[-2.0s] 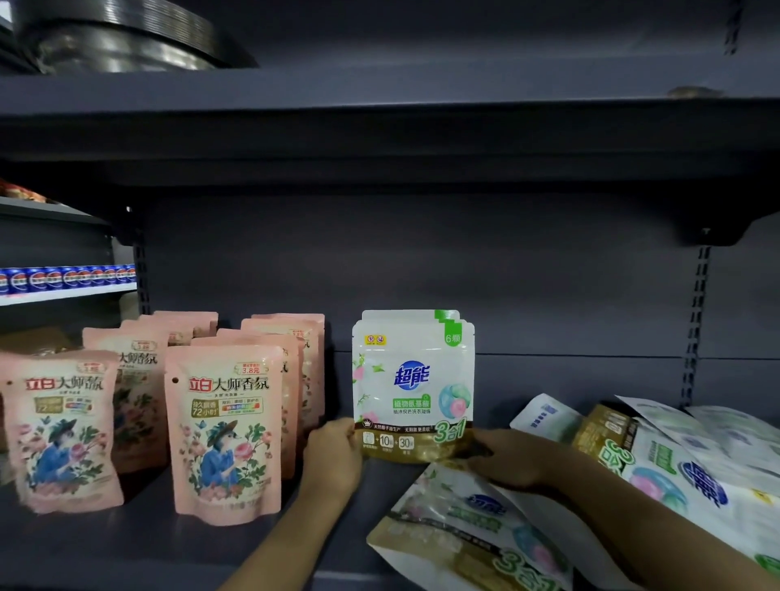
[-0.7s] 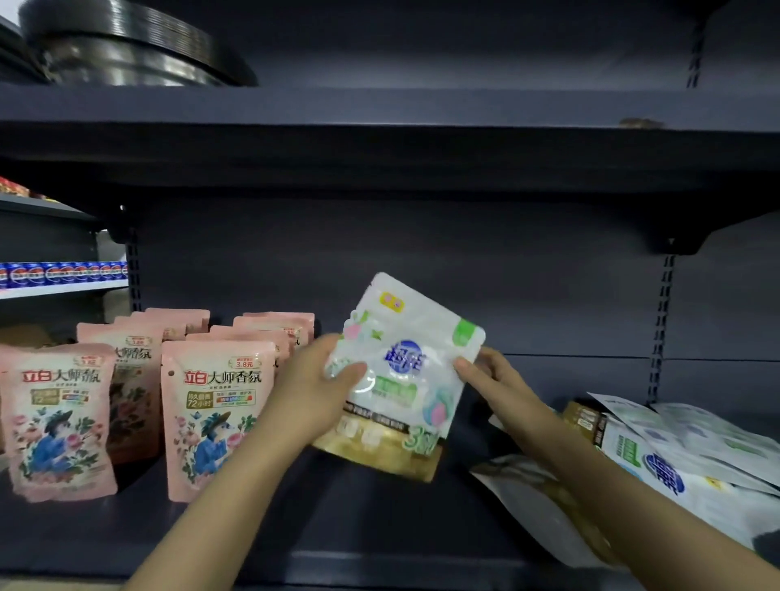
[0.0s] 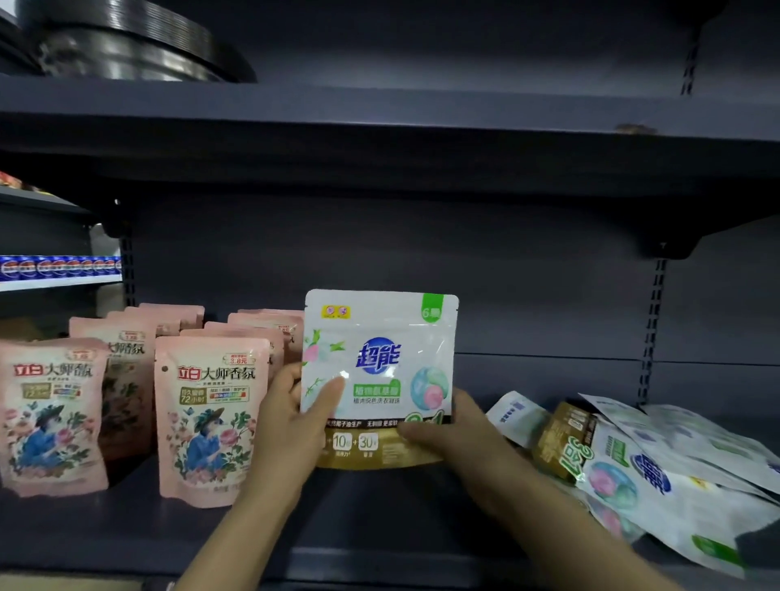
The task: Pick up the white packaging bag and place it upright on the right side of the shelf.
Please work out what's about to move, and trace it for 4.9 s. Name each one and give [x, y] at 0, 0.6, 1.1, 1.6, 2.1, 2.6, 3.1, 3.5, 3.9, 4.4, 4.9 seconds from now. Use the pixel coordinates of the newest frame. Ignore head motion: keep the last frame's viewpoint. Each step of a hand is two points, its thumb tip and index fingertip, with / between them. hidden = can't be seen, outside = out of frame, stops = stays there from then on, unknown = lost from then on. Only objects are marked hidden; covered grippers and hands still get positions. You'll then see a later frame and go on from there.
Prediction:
white detergent pouch: [379, 378] [392, 413] [395, 414] [392, 412] [384, 412] stops
white detergent pouch: [520, 419] [520, 419] [520, 419] [520, 419] [520, 419] [520, 419] [520, 419] [524, 409] [527, 401] [577, 310] [553, 334]
white detergent pouch: [634, 478] [634, 478] [634, 478] [634, 478] [634, 478] [634, 478] [634, 478] [656, 458] [691, 458] [703, 476] [732, 425]
left hand: [340, 381]/[330, 367] [357, 418]/[360, 407] [325, 394]/[365, 403] [335, 387]/[327, 379] [516, 376]/[504, 354] [532, 374]/[521, 346] [539, 410]/[534, 388] [515, 419]/[552, 382] [510, 403]/[531, 382] [536, 293]/[522, 302] [516, 336]/[513, 338]
right hand: [393, 433]/[406, 396] [435, 465]/[440, 433] [429, 422]/[417, 420] [437, 418]/[451, 396] [559, 407]/[550, 385] [549, 363]/[538, 366] [570, 383]/[560, 387] [619, 368]/[599, 371] [598, 376]/[587, 374] [614, 414]/[600, 404] [564, 369]/[570, 351]

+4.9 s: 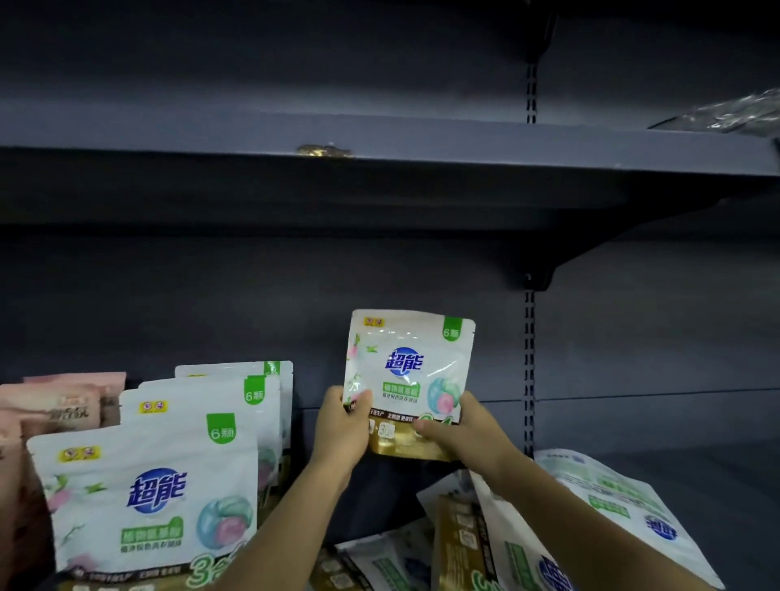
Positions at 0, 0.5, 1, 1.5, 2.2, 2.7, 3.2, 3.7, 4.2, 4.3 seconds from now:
white detergent pouch: [407, 383] [390, 415] [389, 420] [388, 420] [389, 366] stops
white detergent pouch: [500, 548] [500, 548] [500, 548] [500, 548] [471, 563] [459, 367] [424, 387] [390, 430] [396, 439] [395, 440]
left hand: [365, 388]/[364, 390] [354, 452]/[361, 424] [363, 465]/[357, 435] [399, 436]/[385, 421] [419, 433]/[416, 456] [409, 377]/[411, 390] [391, 415]/[369, 392] [330, 449]/[336, 471] [334, 467]/[348, 476] [328, 471]/[335, 490]
right hand: [409, 426]/[428, 402] [402, 439]/[420, 430] [413, 435]/[432, 424] [449, 424]/[450, 440] [514, 433]/[502, 441] [447, 392]/[431, 373] [435, 428]/[428, 399] [411, 453]/[432, 438] [419, 473]/[439, 447] [418, 474]/[437, 448]

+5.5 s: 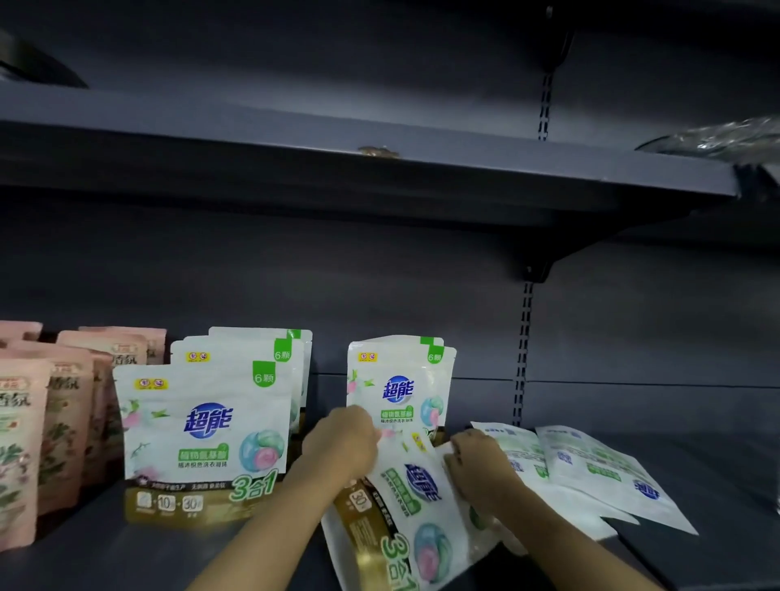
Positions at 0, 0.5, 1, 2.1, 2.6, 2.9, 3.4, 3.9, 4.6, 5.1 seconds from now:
white detergent pouch: [408, 509] [414, 380] [397, 376] [396, 427] [401, 422] [403, 426] [411, 370] stops
white detergent pouch: [530, 473] [530, 473] [530, 473] [530, 473] [530, 473] [530, 473] [530, 473] [571, 466] [595, 406] [504, 389]
left hand: [375, 426]/[362, 447] [351, 332]/[356, 360] [338, 347]/[348, 371] [367, 469]/[333, 407] [376, 473]/[364, 416] [378, 472]/[351, 411] [385, 445]/[381, 402] [520, 480]/[542, 451] [543, 326]/[550, 321] [488, 398]/[462, 355]
right hand: [448, 442]/[451, 441] [438, 425]/[438, 417] [417, 412]/[429, 402] [401, 489]/[439, 433] [404, 483]/[450, 434] [406, 488]/[453, 440] [469, 454]/[463, 447] [617, 516]/[615, 481] [586, 434]/[670, 400] [512, 446]/[499, 422]

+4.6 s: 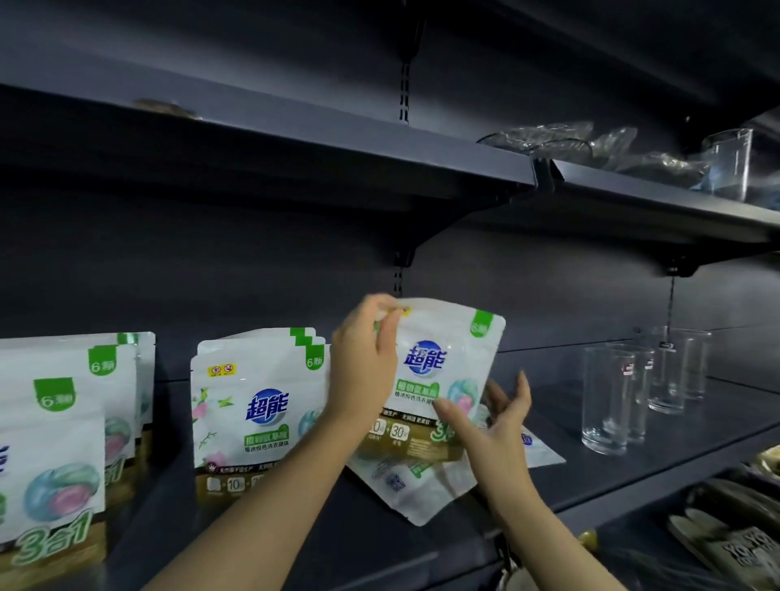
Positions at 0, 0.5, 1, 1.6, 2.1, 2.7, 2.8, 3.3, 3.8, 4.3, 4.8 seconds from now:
white detergent pouch: [429, 380] [350, 372] [262, 452] stops
white detergent pouch: [412, 485] [412, 485] [412, 485] [412, 485] [412, 485] [401, 462] [408, 459] [456, 403] [454, 383] [313, 350] outside
left hand: [395, 308]/[402, 302] [340, 385]/[317, 343] [236, 506]/[210, 428] [244, 534]/[187, 441] [242, 441]/[182, 383] [398, 513]/[409, 492] [386, 509]/[392, 504] [421, 394]/[432, 376] [386, 313]/[396, 317] [282, 407]/[233, 294] outside
right hand: [437, 405]/[504, 364] [366, 429]/[357, 407] [288, 494]/[313, 466] [292, 525]/[318, 476] [379, 460]/[379, 429] [458, 436]/[451, 431] [470, 436]/[463, 435] [527, 407]/[505, 410] [471, 420]/[460, 395] [324, 394]/[326, 359] [0, 530]/[36, 473]

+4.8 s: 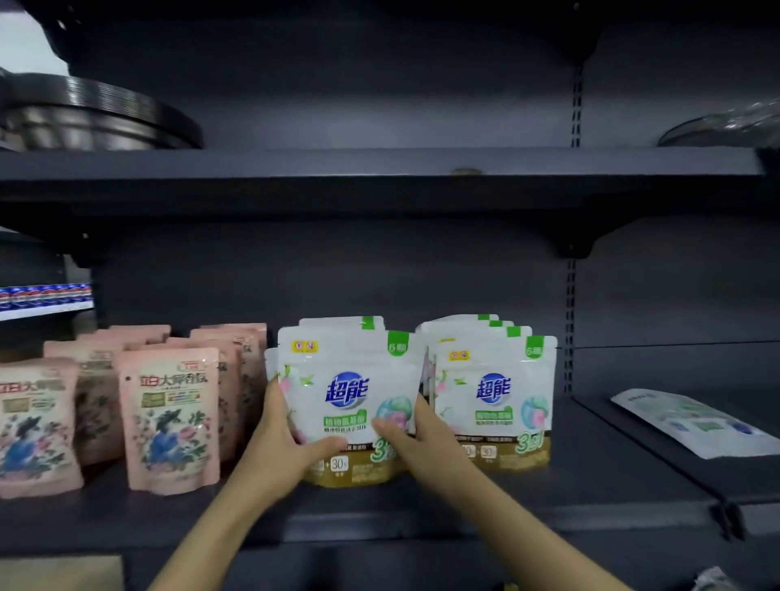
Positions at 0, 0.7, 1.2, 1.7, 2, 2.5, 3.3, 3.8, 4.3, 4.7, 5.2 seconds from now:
white detergent pouch: [347, 408] [337, 420] [340, 424] [344, 414] [343, 409] [338, 410] [317, 408] stops
white detergent pouch: [695, 423] [695, 423] [695, 423] [695, 423] [695, 423] [695, 423] [695, 423] [695, 423] [695, 423] [767, 390] [727, 395]
left hand: [345, 445]/[309, 375] [325, 472]/[288, 401] [246, 403]/[304, 407] [276, 401]/[311, 400] [279, 398]/[313, 393] [275, 397]/[309, 395] [391, 285]/[390, 269] [664, 379]/[660, 359] [662, 414]/[674, 398] [701, 447]/[704, 422] [724, 466]/[670, 446]
right hand: [373, 418]/[376, 392] [344, 462]/[363, 438] [397, 399]/[362, 421] [388, 394]/[354, 411] [388, 391]/[358, 410] [382, 393]/[386, 406] [448, 300]/[436, 295] [680, 388]/[666, 382] [716, 438]/[703, 424] [725, 441]/[714, 423] [763, 443]/[750, 409]

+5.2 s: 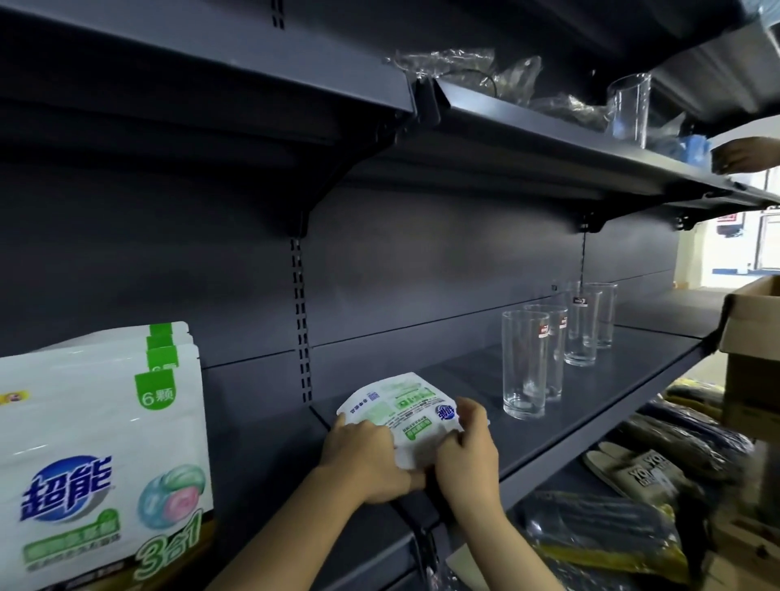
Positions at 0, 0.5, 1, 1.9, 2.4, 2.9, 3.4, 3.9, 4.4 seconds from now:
white detergent pouch: [85, 494] [85, 494] [85, 494] [85, 494] [85, 494] [85, 494] [87, 385] [79, 386] [84, 379]
white detergent pouch: [402, 417] [404, 419] [350, 417] [91, 534] [99, 531] [117, 518] [96, 528] [86, 525] [89, 514]
left hand: [428, 469]/[390, 451] [373, 406]/[373, 411] [296, 308]/[314, 322] outside/[6, 570] outside outside outside/[36, 505] outside/[41, 493] outside/[48, 483]
right hand: [457, 436]/[447, 401] [439, 401]/[482, 367] [392, 450]/[381, 423] [134, 567]/[183, 515] outside/[167, 551] [266, 452]/[241, 458] [185, 454]/[129, 486] [183, 449]/[131, 486] [183, 442]/[133, 479]

